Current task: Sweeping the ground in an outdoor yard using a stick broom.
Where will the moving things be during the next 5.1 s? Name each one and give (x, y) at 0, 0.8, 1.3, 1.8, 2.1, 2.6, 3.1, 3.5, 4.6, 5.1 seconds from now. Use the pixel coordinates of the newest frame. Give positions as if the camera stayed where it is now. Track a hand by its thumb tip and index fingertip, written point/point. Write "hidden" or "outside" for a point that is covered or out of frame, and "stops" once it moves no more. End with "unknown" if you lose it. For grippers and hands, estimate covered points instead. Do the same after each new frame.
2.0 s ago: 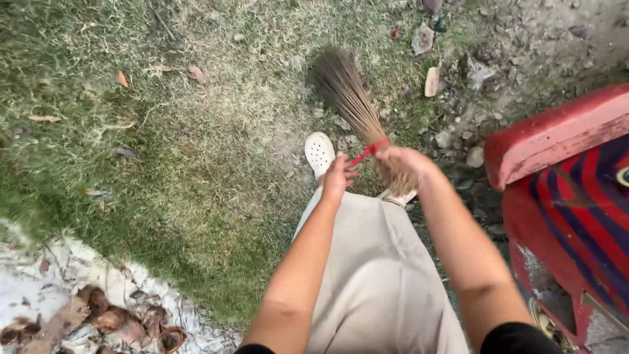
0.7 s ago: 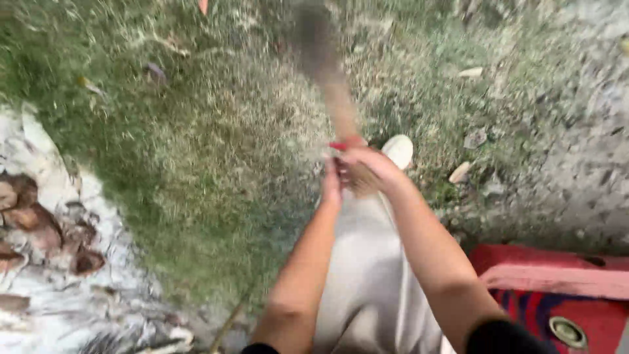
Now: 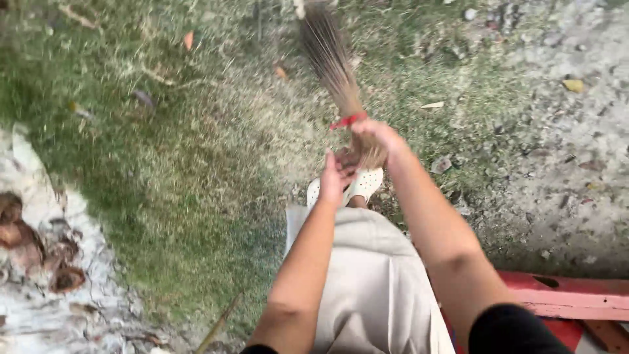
stick broom with red tie: (341, 87) (323, 79) (289, 52) outside (388, 2) (554, 74) (389, 157) (353, 274) outside outside
left hand: (329, 149)/(349, 149) (307, 118)/(324, 126) (273, 96)/(289, 104) (270, 29)/(285, 35) (322, 51)/(335, 59) (375, 52)/(384, 65) (385, 179)/(383, 187) (368, 280)/(367, 287) outside outside
right hand: (356, 125)/(352, 126) (319, 134)/(328, 137) (278, 95)/(286, 105) outside/(340, 7) (348, 70)/(357, 66) (469, 115)/(479, 116) (382, 204)/(359, 199) outside outside outside

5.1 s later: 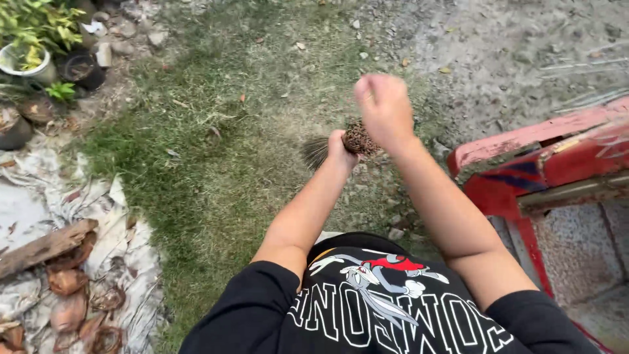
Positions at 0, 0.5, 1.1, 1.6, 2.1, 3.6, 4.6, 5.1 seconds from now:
stick broom with red tie: (352, 141) (380, 157) (361, 172) (353, 168) (363, 164) (364, 160) (374, 103) (410, 119)
left hand: (347, 128)/(361, 126) (379, 144)/(388, 145) (362, 147)/(372, 147) (350, 144)/(361, 142) (360, 139)/(375, 139) (368, 168)/(376, 170) (356, 115)/(360, 126) (390, 115)/(387, 127)
right hand: (353, 89)/(359, 89) (406, 88)/(401, 89) (363, 109)/(364, 105) (360, 122)/(364, 111) (387, 116)/(389, 93) (376, 170)/(366, 179) (365, 110)/(361, 115) (401, 122)/(396, 126)

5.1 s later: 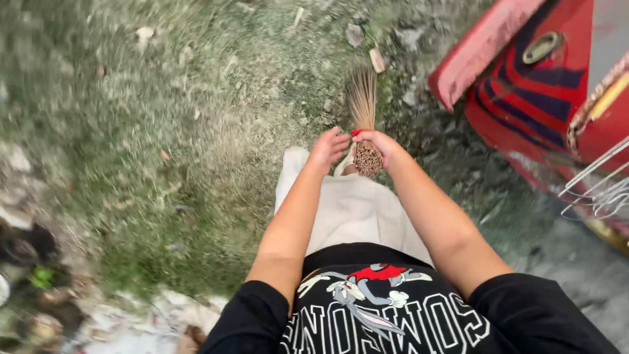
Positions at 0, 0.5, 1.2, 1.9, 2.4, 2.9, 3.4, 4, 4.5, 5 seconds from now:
stick broom with red tie: (365, 122) (365, 104) (360, 47) outside outside outside outside outside outside outside
left hand: (336, 129)/(341, 131) (335, 89)/(338, 96) (321, 23)/(323, 41) outside/(326, 5) outside outside outside outside outside outside
right hand: (356, 138)/(353, 143) (346, 105)/(346, 105) (338, 35)/(336, 39) outside outside outside outside outside outside outside

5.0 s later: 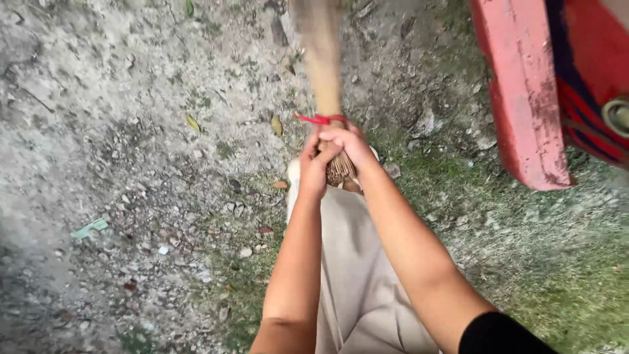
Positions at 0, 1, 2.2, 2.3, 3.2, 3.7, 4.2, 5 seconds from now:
stick broom with red tie: (325, 87) (334, 20) outside outside (286, 27) outside (277, 57) (277, 90)
left hand: (334, 141)/(322, 122) (314, 67)/(321, 54) (300, 27)/(318, 37) (312, 50)/(322, 66) (292, 84)/(294, 71) (298, 21)/(322, 15) (287, 52)/(305, 43) (312, 120)/(320, 110)
right hand: (327, 133)/(326, 119) (324, 49)/(326, 46) (335, 2)/(337, 7) (328, 32)/(335, 18) (307, 91)/(302, 91) (315, 30)/(322, 33) (294, 58)/(308, 64) (314, 123)/(319, 119)

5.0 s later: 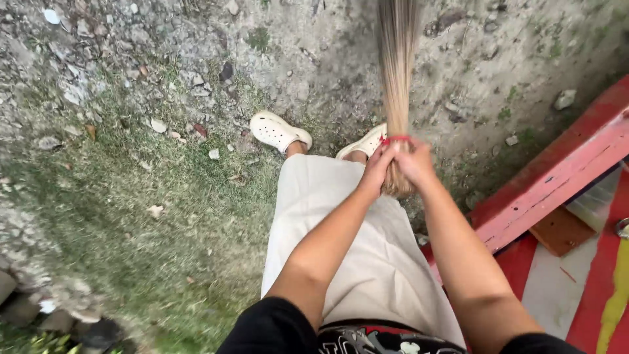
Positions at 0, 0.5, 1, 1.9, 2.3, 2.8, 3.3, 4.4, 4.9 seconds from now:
stick broom with red tie: (397, 96) (379, 73) (291, 126) (242, 154) (218, 136) (218, 125) (241, 92) (248, 89) (279, 24)
left hand: (393, 148)/(398, 144) (371, 120)/(377, 117) (309, 149)/(318, 148) (248, 168)/(252, 167) (240, 177)/(249, 167) (228, 179)/(237, 162) (239, 144)/(247, 135) (268, 112)/(274, 112) (296, 35)/(302, 40)
right hand: (390, 150)/(389, 147) (368, 125)/(370, 120) (309, 154)/(310, 157) (270, 165)/(283, 164) (231, 179)/(241, 166) (227, 178)/(238, 166) (248, 144)/(258, 140) (271, 112)/(274, 119) (301, 41)/(297, 48)

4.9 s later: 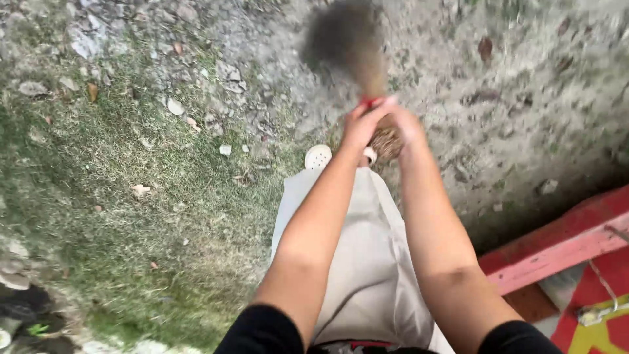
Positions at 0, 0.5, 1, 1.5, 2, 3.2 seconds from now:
stick broom with red tie: (370, 81) (408, 114) (377, 28) outside (470, 1) (553, 9)
left hand: (387, 101)/(385, 101) (422, 140)/(418, 138) (390, 81)/(380, 66) (355, 33)/(360, 29) (420, 29)/(422, 27) (511, 44)/(498, 31)
right hand: (383, 102)/(376, 104) (411, 144)/(405, 146) (382, 88)/(372, 84) (362, 24)/(371, 22) (428, 23)/(429, 29) (521, 35)/(521, 32)

